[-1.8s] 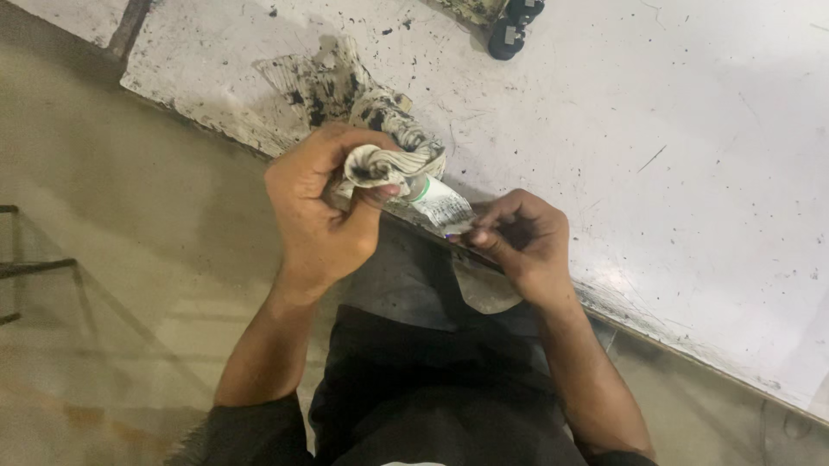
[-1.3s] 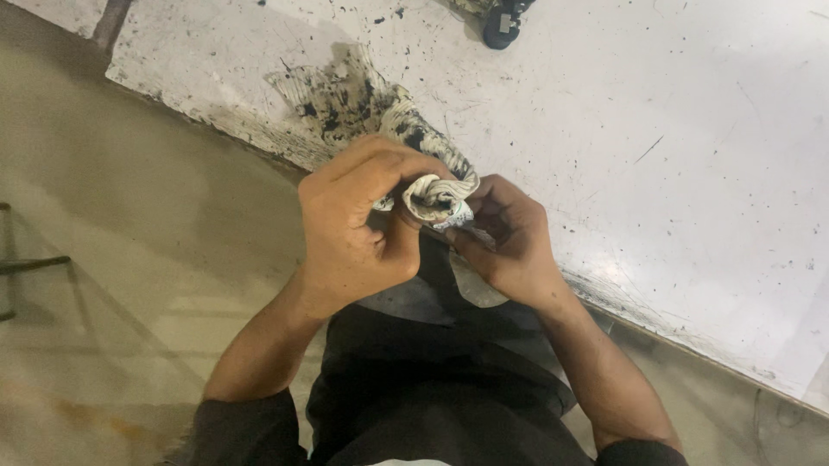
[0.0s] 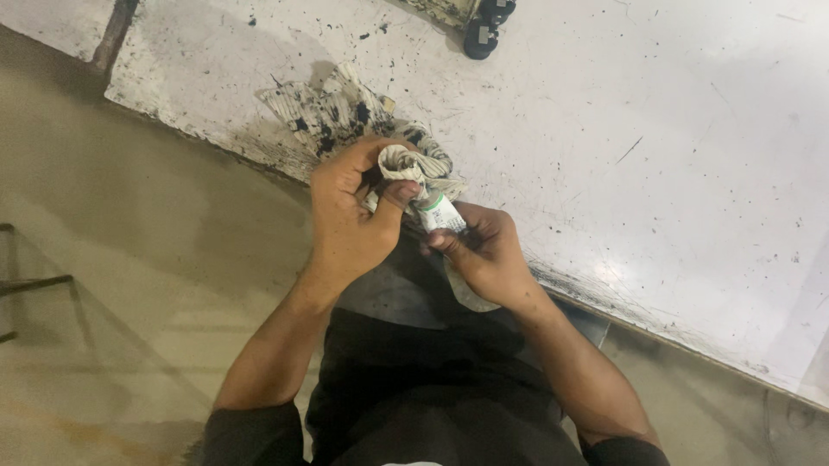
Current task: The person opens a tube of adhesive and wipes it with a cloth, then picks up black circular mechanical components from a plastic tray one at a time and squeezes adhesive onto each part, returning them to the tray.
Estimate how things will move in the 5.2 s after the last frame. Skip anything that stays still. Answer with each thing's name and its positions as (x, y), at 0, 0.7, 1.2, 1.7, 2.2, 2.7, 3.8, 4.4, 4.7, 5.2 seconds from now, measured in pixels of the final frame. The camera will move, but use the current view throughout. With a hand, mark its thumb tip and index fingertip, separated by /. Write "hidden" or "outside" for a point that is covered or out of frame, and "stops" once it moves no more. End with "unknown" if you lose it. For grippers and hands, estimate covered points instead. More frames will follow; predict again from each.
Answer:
white adhesive tube with nozzle: (440, 216) (437, 216) (437, 223) (443, 228) (435, 228) (443, 241) (445, 243) (452, 245) (444, 237) (448, 239)
stained white ribbed cloth: (367, 127) (364, 131) (368, 131) (371, 129) (368, 131) (375, 135) (378, 136) (379, 144) stops
left hand: (419, 183)/(412, 159) (413, 179)/(406, 157) (415, 188)/(413, 167) (429, 186)/(420, 164) (420, 186)/(414, 169) (436, 199)/(430, 173) (436, 200)/(431, 183) (431, 211)/(424, 190) (403, 192)/(404, 174) (399, 193)/(409, 176)
right hand: (429, 236)/(425, 232) (446, 220)/(426, 235) (429, 248)/(418, 234) (460, 253)/(439, 252) (450, 263)/(433, 242) (434, 271)/(439, 259) (453, 283)/(432, 264) (456, 261)/(432, 246) (452, 298)/(519, 233) (466, 269)/(471, 285)

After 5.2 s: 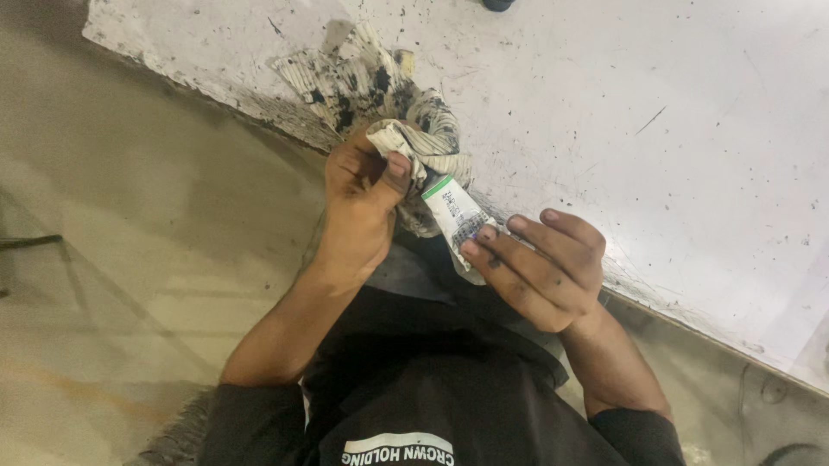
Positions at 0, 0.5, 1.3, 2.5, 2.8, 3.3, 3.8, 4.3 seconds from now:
white adhesive tube with nozzle: (453, 210) (438, 215) (449, 204) (469, 204) (481, 209) (460, 217) (451, 215) (443, 212)
stained white ribbed cloth: (389, 104) (388, 104) (384, 105) (390, 130) (386, 125) (376, 126) stops
left hand: (404, 158)/(415, 142) (405, 169)/(411, 147) (389, 168)/(395, 145) (425, 202)/(425, 191) (420, 205)/(416, 188) (404, 201)/(393, 180) (397, 205)/(384, 186) (393, 201)/(378, 182)
right hand: (470, 241)/(475, 258) (473, 234)/(461, 243) (468, 229)/(502, 228) (490, 207)/(475, 186) (490, 210)/(500, 204) (474, 229)/(493, 230) (455, 230)/(471, 205) (447, 225)/(469, 202)

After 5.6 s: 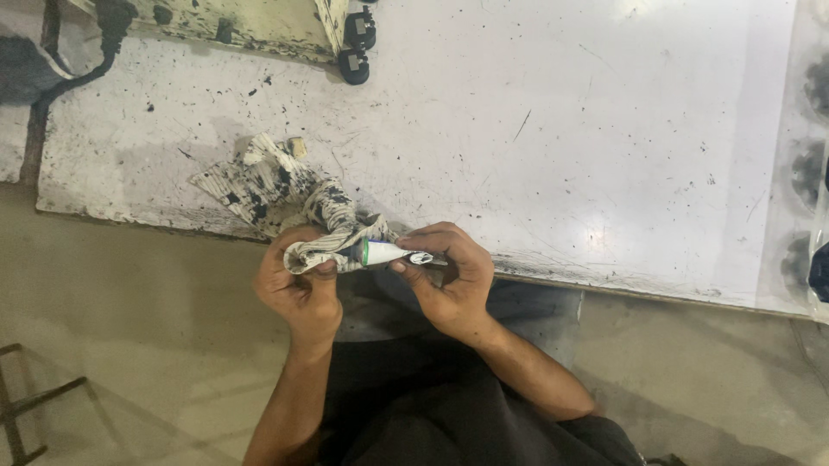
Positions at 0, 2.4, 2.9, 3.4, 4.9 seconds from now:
white adhesive tube with nozzle: (385, 252) (275, 305) (272, 303) (297, 273) (427, 265)
stained white ribbed cloth: (298, 201) (234, 259) (232, 258) (252, 233) (331, 202)
left hand: (330, 255)/(319, 238) (218, 282)/(217, 289) (211, 290)/(203, 288) (246, 267)/(240, 263) (378, 249)/(367, 240)

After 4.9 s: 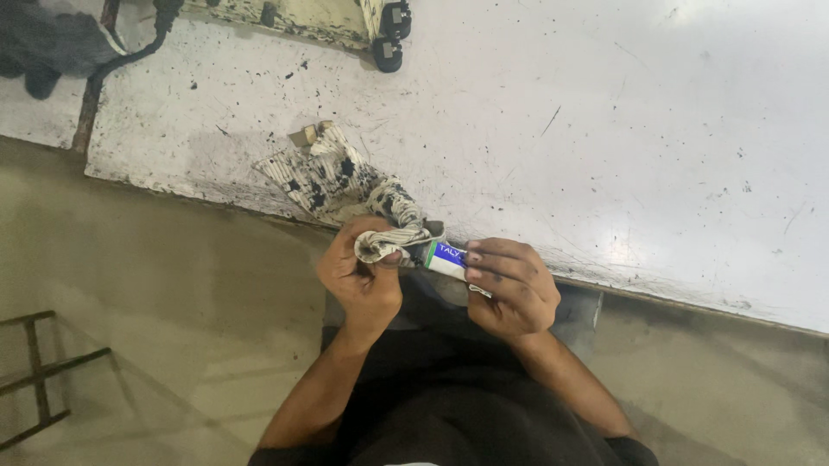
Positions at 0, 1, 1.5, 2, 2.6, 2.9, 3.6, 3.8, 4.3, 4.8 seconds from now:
white adhesive tube with nozzle: (447, 260) (463, 238) (581, 212) (587, 215) (577, 225) (576, 229) (567, 244) stops
stained white ribbed cloth: (356, 192) (358, 206) (271, 160) (227, 125) stops
left hand: (400, 241)/(388, 232) (373, 245)/(371, 232) (232, 140)/(200, 130) unknown
right hand: (466, 264)/(474, 268) (478, 243)/(485, 225) (597, 222)/(604, 207) (601, 228)/(615, 216) (595, 236)/(612, 226) (591, 242)/(610, 231) (584, 255)/(604, 247) stops

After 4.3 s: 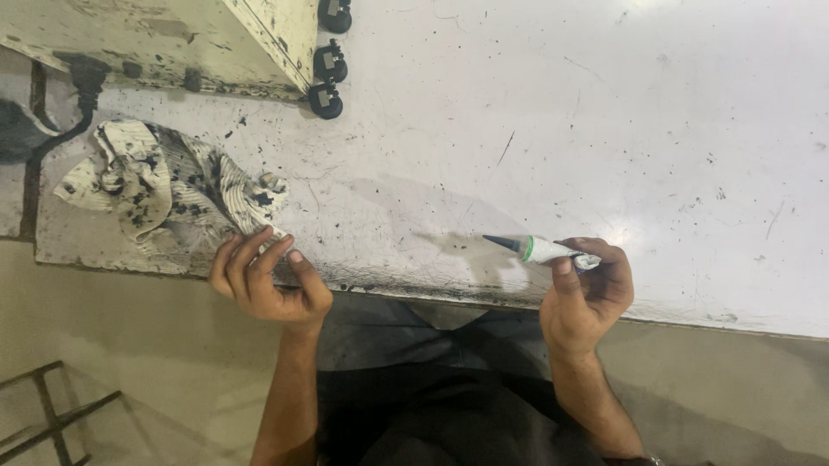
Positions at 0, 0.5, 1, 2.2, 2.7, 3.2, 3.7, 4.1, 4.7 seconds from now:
white adhesive tube with nozzle: (545, 250) (544, 252) (542, 251) (540, 252) (531, 247) stops
right hand: (565, 261)/(583, 249) (563, 262)/(581, 252) (561, 263)/(580, 251) (560, 261)/(575, 249) (552, 258)/(569, 246) stops

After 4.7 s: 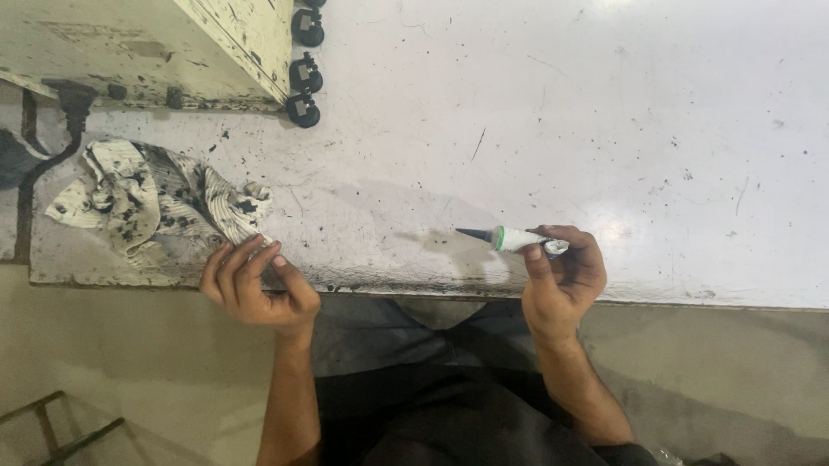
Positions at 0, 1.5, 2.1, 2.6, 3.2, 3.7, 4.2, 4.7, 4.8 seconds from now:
white adhesive tube with nozzle: (516, 239) (530, 248) (673, 269) (663, 249) (709, 175) (671, 245) (725, 302) (561, 296) (554, 299)
clear plastic tray of components: hidden hidden (544, 101) (560, 96) (528, 110) (513, 137) (527, 138) stops
black circular stator component: hidden hidden (428, 153) (433, 146) (415, 167) (386, 236) (395, 248) (388, 259) (392, 246)
left hand: (278, 260)/(277, 248) (275, 261)/(274, 250) (391, 239)/(385, 213) (465, 192)/(431, 166) (441, 212)/(414, 181) (412, 282)/(383, 245) (411, 283)/(388, 253) (333, 290)/(365, 203) (335, 252)/(384, 177)
right hand: (535, 249)/(551, 236) (553, 263)/(568, 253) (703, 288)/(720, 278) (689, 263)/(707, 255) (737, 191)/(731, 161) (699, 259)/(693, 235) (750, 324)/(765, 308) (587, 316)/(592, 287) (573, 309)/(590, 287)

